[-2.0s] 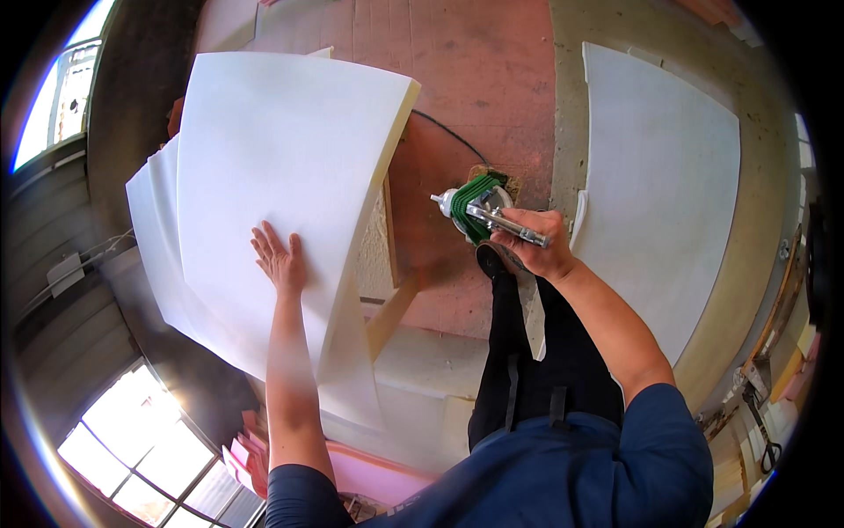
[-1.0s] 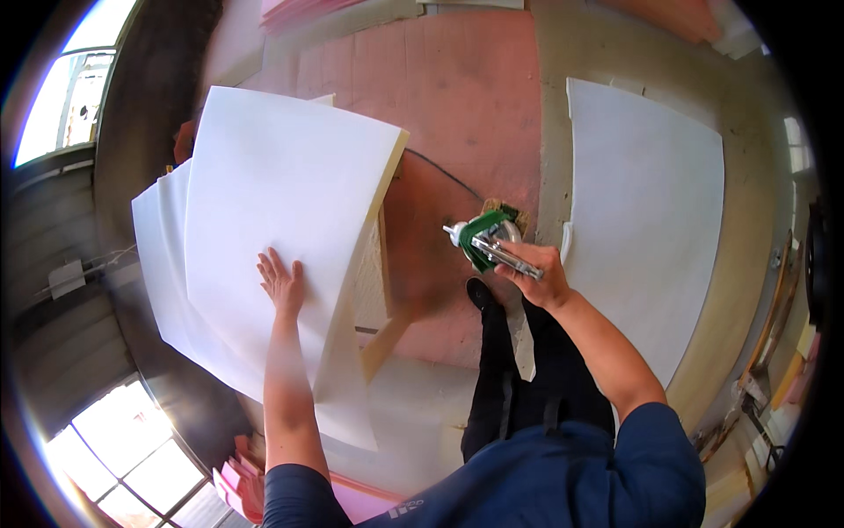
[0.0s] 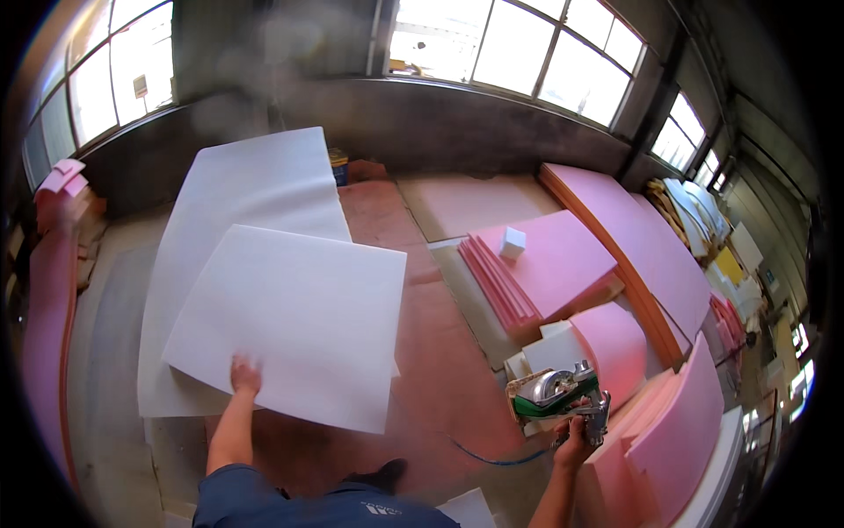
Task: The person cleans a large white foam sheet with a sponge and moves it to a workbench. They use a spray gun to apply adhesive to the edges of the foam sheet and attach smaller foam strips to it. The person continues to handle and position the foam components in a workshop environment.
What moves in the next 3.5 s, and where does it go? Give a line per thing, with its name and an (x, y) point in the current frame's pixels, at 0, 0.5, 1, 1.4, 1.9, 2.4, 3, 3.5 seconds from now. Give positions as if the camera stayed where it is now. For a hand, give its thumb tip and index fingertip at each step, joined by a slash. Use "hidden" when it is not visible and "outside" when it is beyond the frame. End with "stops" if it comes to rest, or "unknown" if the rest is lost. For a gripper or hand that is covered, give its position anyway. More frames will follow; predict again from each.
green and silver spray gun: (561, 397) (539, 273) (476, 201) (454, 156) (423, 119) (386, 113) (354, 114) (330, 138)
left hand: (266, 360)/(252, 353) (462, 342)/(452, 331) (455, 254)/(440, 247) (454, 157)/(450, 141) (423, 116)/(418, 114) (385, 113)/(381, 112) (357, 110)/(350, 107) (374, 135)/(367, 139)
right hand: (579, 418)/(583, 405) (554, 287)/(550, 286) (497, 203)/(491, 200) (457, 165)/(450, 162) (422, 124)/(414, 117) (391, 113)/(387, 112) (357, 118)/(358, 119) (333, 138)/(336, 139)

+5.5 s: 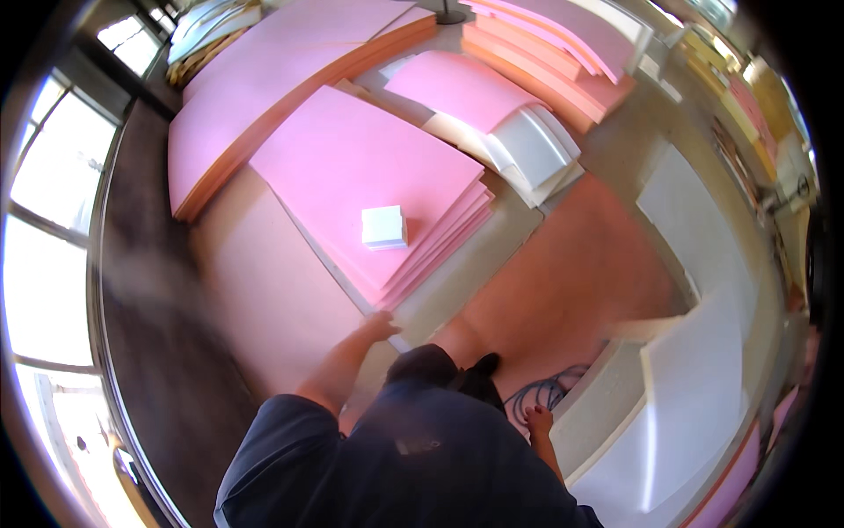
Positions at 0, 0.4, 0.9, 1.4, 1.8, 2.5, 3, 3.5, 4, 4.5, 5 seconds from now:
small white foam strip: (382, 232) (382, 232) (389, 235) (390, 212) (479, 188) (698, 347) (678, 380) (716, 382) (641, 403) (628, 384) (629, 377)
small white foam strip: (381, 216) (381, 216) (387, 214) (393, 197) (490, 179) (694, 348) (669, 378) (693, 376) stops
left hand: (410, 328)/(401, 314) (366, 286)/(354, 283) (371, 229)/(356, 223) (378, 207)/(373, 204) (457, 182)/(458, 169) (697, 325)/(706, 314) (681, 359)/(682, 357) (722, 359)/(719, 352) (639, 378)/(633, 367) (628, 355)/(636, 336) (625, 354)/(634, 341)
right hand: (536, 408)/(541, 406) (521, 315)/(529, 310) (411, 226)/(426, 223) (403, 210)/(417, 205) (490, 198)/(511, 198) (692, 371)/(697, 385) (680, 391)/(677, 405) (711, 410)/(710, 424) (634, 402)/(630, 401) (626, 382)/(625, 381) (627, 377)/(625, 375)

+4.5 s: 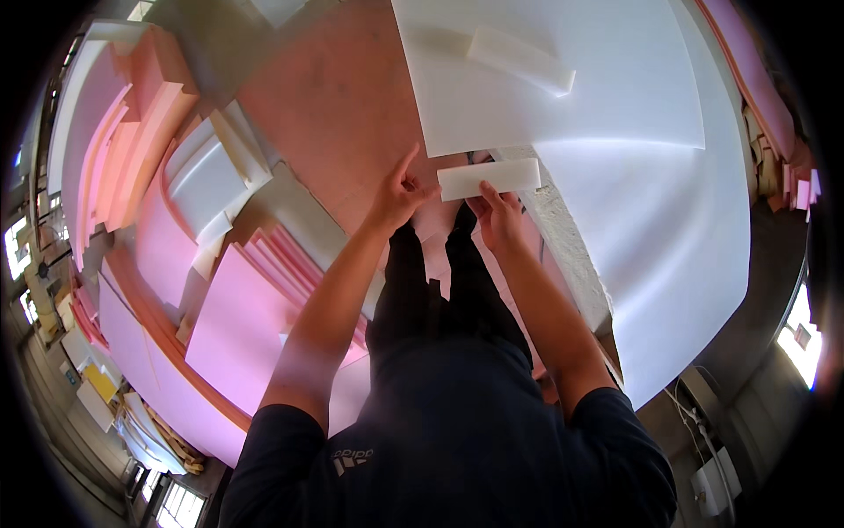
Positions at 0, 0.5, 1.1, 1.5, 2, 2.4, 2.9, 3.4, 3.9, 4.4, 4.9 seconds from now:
right hand: (485, 183)/(485, 173) (478, 176)/(477, 167) stops

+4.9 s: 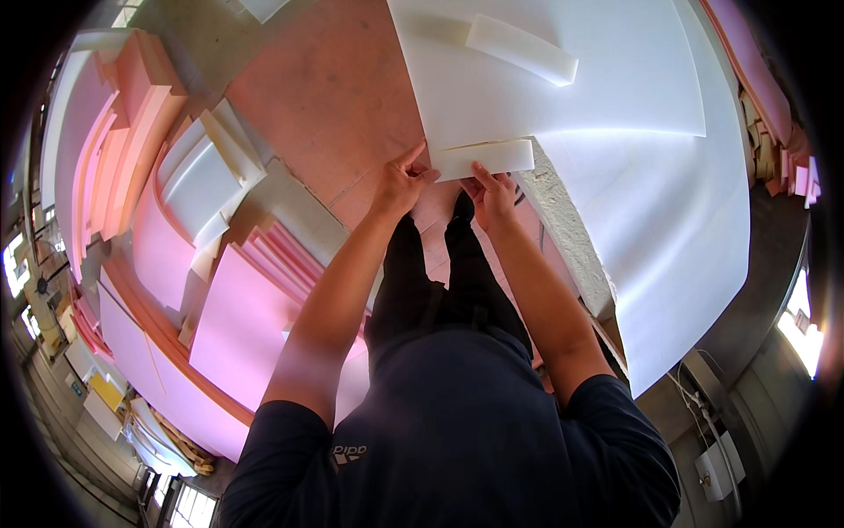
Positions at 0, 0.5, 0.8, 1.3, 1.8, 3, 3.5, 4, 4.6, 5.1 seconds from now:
small white foam strip: (483, 160) (483, 160) (483, 159) (483, 158) (482, 157) (484, 156) (483, 155) (447, 164) (455, 160) (477, 148)
left hand: (439, 174)/(425, 143) (439, 174)/(425, 144) (439, 174)/(425, 144) (439, 173)/(425, 142) (439, 172)/(424, 142) (436, 173)/(424, 141) (437, 173)/(424, 141) (433, 172)/(435, 171) (426, 170)/(436, 166) (441, 75)/(431, 73)
right hand: (476, 165)/(479, 153) (476, 164)/(479, 152) (476, 163)/(478, 152) (477, 162)/(478, 153) (477, 161)/(479, 152) (475, 161)/(477, 151) (476, 160)/(477, 150) (492, 159)/(488, 150) (487, 161)/(487, 150) (511, 153)/(507, 149)

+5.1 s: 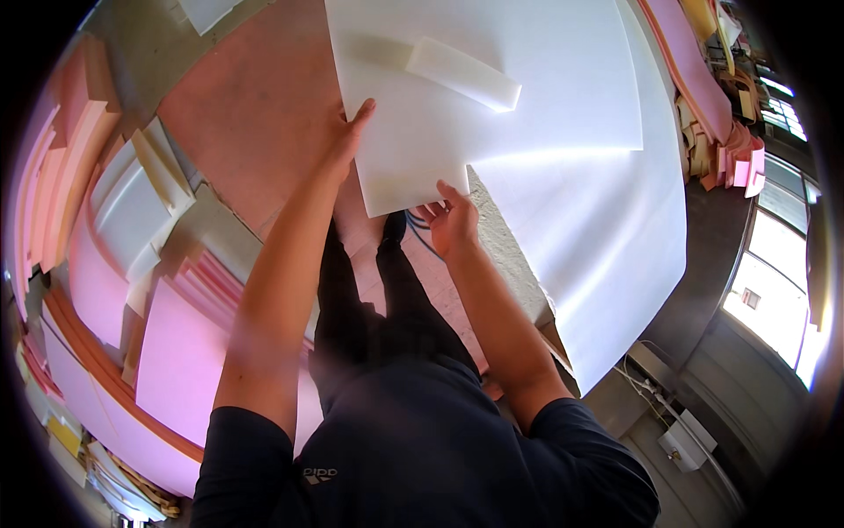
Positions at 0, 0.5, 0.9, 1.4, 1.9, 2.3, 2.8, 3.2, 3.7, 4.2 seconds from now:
large square white foam sheet: (491, 66) (492, 67) (494, 61) (491, 40) outside stops
small white foam strip: (464, 74) (464, 74) (464, 74) (464, 74) (464, 74) (455, 21) hidden hidden hidden hidden
left hand: (376, 102)/(364, 98) (376, 107)/(370, 106) (383, 111)/(378, 111) (385, 119)/(382, 112) unknown
right hand: (446, 181)/(441, 175) (426, 191)/(411, 196) (417, 169)/(401, 161) (428, 184)/(414, 186) (485, 101)/(501, 62) (461, 61)/(481, 47) unknown

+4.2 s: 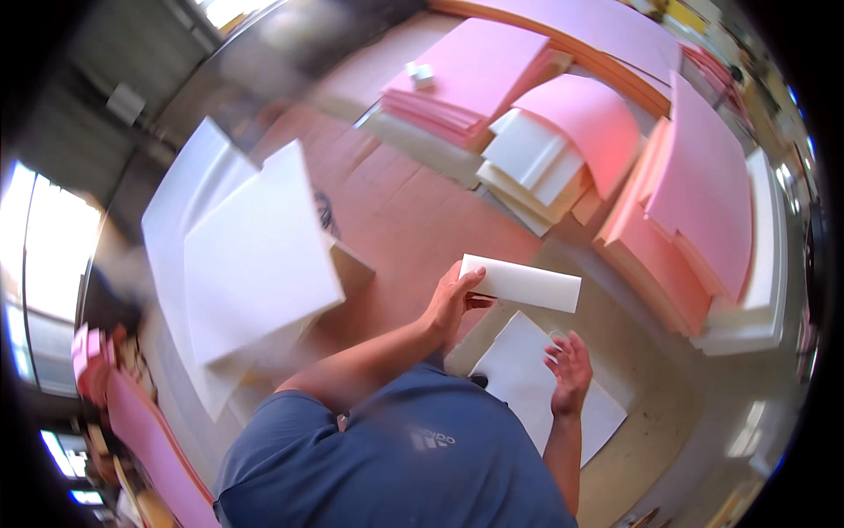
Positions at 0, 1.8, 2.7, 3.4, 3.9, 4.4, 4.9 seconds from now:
small white foam strip: (520, 284) (350, 331) stops
left hand: (483, 271)/(490, 268) (330, 343)/(313, 344) stops
right hand: (569, 355)/(576, 334) (370, 322)/(374, 318) stops

